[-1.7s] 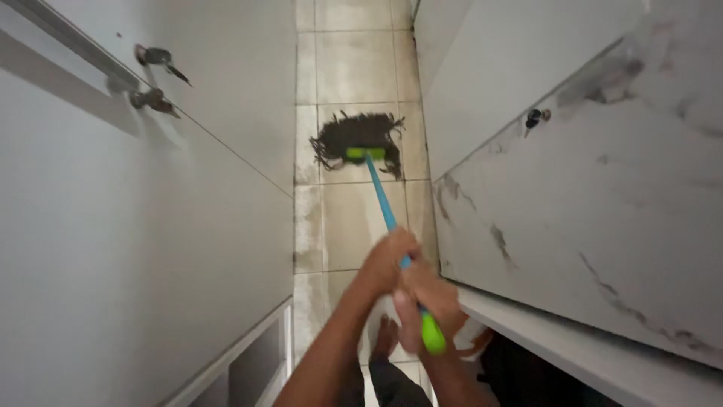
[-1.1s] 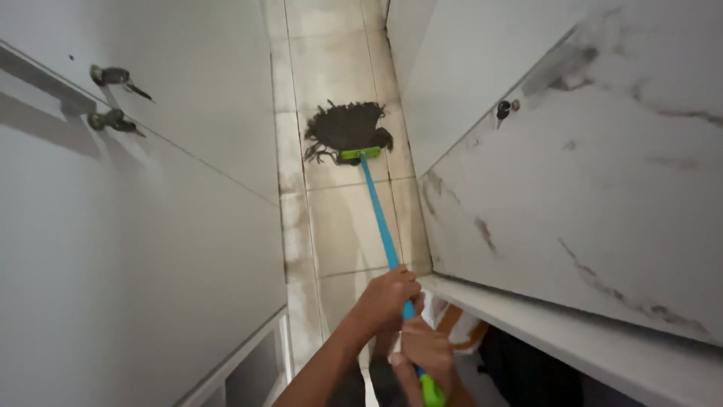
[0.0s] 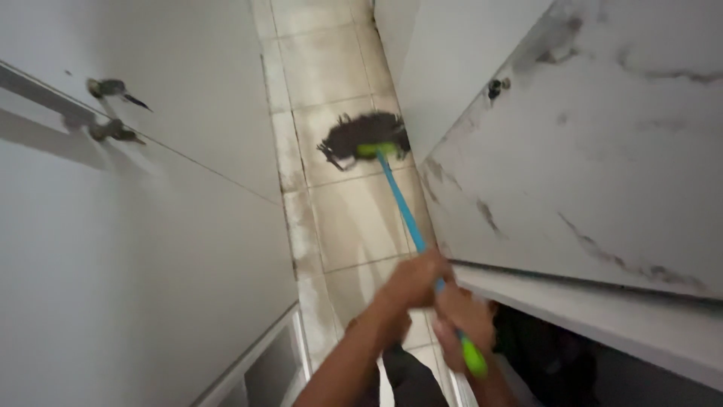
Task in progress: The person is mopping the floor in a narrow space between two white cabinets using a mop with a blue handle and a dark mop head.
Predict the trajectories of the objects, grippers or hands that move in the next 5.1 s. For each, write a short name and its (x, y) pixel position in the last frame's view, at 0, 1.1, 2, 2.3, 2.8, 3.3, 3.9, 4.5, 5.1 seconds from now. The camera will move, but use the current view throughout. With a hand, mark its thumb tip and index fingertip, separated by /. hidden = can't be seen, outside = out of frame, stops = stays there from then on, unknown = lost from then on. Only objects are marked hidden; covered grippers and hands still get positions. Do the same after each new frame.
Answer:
blue-handled mop with dark head: (401, 203) (436, 220) (423, 244) (438, 237) (428, 251) (412, 262) (420, 275) (415, 293) (433, 287)
left hand: (447, 291)/(448, 284) (513, 307)/(499, 312) (466, 324)/(455, 328) (487, 307)/(472, 313) (460, 260)/(445, 272) (436, 287)/(422, 293) (459, 314)/(442, 313) (443, 345)/(435, 332) (474, 352)/(466, 336)
right hand: (438, 321)/(436, 310) (513, 356)/(520, 361) (449, 394)/(462, 401) (482, 376)/(479, 377) (436, 340)/(457, 350) (408, 368)/(433, 381) (436, 374)/(450, 382) (419, 395)/(436, 404) (461, 388)/(468, 393)

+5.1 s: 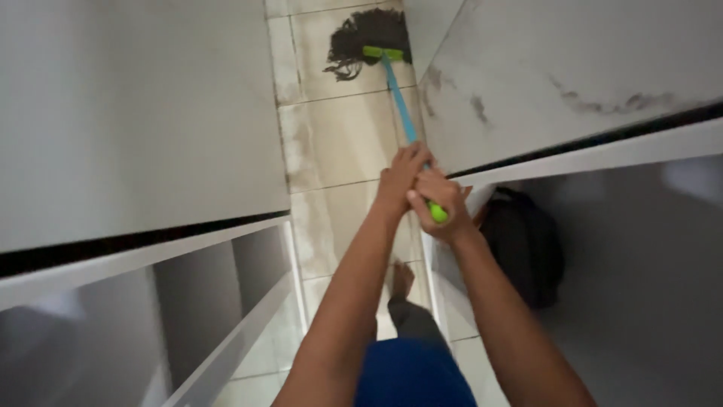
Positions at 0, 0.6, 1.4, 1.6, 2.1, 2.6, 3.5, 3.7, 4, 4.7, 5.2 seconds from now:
blue-handled mop with dark head: (401, 104) (421, 91) (422, 48) (416, 80) (392, 77) (311, 85) (305, 106) (310, 125) (297, 72) (314, 100) (334, 122)
left hand: (434, 183)/(429, 167) (471, 157)/(458, 151) (456, 133)/(441, 123) (449, 165)/(451, 160) (424, 147)/(413, 145) (349, 148)/(336, 162) (363, 175)/(354, 178) (357, 196)/(346, 206) (347, 138)/(338, 126) (360, 165)/(351, 160) (381, 181)/(371, 189)
right hand: (412, 193)/(418, 199) (452, 182)/(457, 188) (426, 153)/(433, 161) (428, 182)/(441, 189) (395, 162)/(407, 169) (317, 194)/(329, 196) (338, 218)/(353, 221) (323, 253)/(337, 256) (319, 156)/(332, 160) (325, 196)/(337, 202) (345, 232)/(354, 241)

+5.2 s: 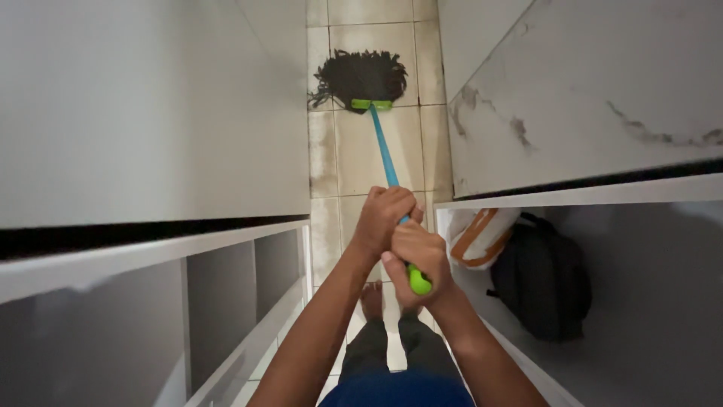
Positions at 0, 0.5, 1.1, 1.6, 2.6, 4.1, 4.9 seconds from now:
blue-handled mop with dark head: (383, 148) (398, 119) (420, 112) (454, 139) (457, 132) (364, 207) (364, 186)
left hand: (420, 207)/(409, 213) (426, 195)/(419, 186) (442, 198)/(439, 179) (487, 197)/(478, 194) (475, 176)/(460, 178) (399, 262)/(390, 277) (398, 249)/(389, 251)
right hand: (389, 255)/(399, 264) (396, 231)/(406, 237) (422, 232)/(427, 236) (482, 240)/(489, 248) (452, 207)/(462, 216) (378, 353)/(392, 360) (374, 304)/(388, 310)

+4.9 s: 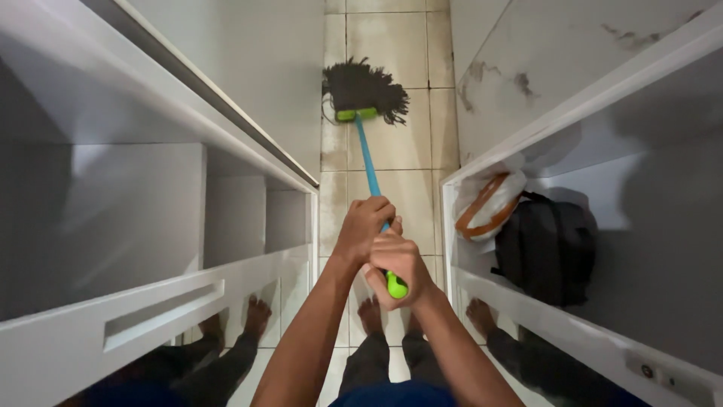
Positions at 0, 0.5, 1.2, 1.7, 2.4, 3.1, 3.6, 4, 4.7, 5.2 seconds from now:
blue-handled mop with dark head: (367, 157) (354, 144) (349, 93) outside outside outside outside outside outside outside
left hand: (398, 223)/(389, 225) (381, 216)/(370, 194) (374, 155)/(372, 155) (379, 61)/(377, 58) outside outside outside (391, 6)/outside (401, 20)/outside (436, 39)/(437, 26)
right hand: (373, 268)/(387, 273) (350, 242)/(355, 243) (346, 185)/(358, 189) (361, 79)/(372, 80) outside/(351, 0) outside outside outside outside outside

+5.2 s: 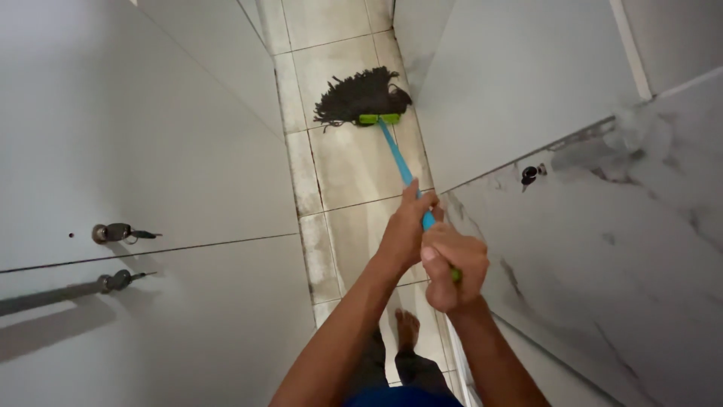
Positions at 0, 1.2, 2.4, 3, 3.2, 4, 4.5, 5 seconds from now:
blue-handled mop with dark head: (395, 153) (434, 150) (400, 209) (365, 229) (353, 253) (361, 259) (361, 310) (362, 331)
left hand: (437, 224)/(436, 210) (471, 227)/(467, 203) (445, 230)/(432, 242) (407, 252)/(390, 268) (386, 268)/(372, 291) (415, 292)/(403, 292) (412, 344)/(401, 345) (411, 341)/(406, 340)
right hand: (430, 250)/(435, 259) (466, 229)/(472, 239) (437, 316)/(450, 321) (380, 343)/(403, 346) (366, 392)/(398, 388) (385, 367)/(408, 371) outside outside

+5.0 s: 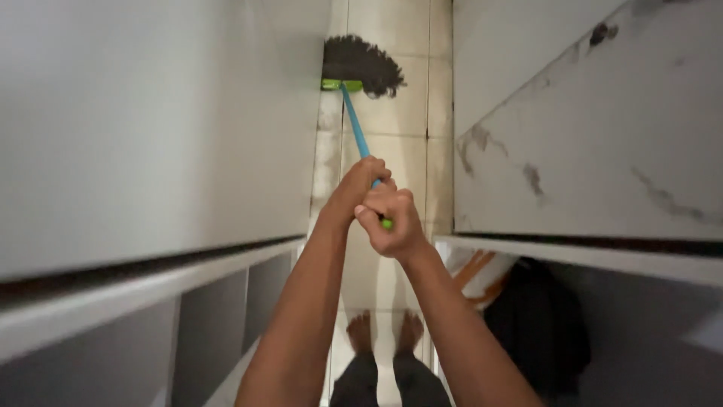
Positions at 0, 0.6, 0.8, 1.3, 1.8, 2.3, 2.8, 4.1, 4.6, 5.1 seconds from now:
blue-handled mop with dark head: (355, 124) (360, 107) (355, 131) (360, 138) (390, 163) (390, 136) (419, 173) (479, 183) (476, 156) (489, 182)
left hand: (386, 185)/(382, 186) (385, 177)/(376, 176) (379, 186)/(376, 193) (379, 222)/(371, 221) (415, 232)/(402, 236) (399, 214)/(392, 210) (437, 245)/(441, 235) (509, 270)/(515, 251) (483, 233)/(481, 228) (517, 273)/(516, 269)
right hand: (363, 206)/(374, 219) (351, 192)/(365, 205) (349, 219)/(363, 229) (339, 249)/(355, 260) (369, 276)/(385, 293) (365, 243)/(374, 255) (419, 280)/(428, 297) (501, 305)/(510, 323) (474, 260)/(483, 274) (526, 311)/(524, 317)

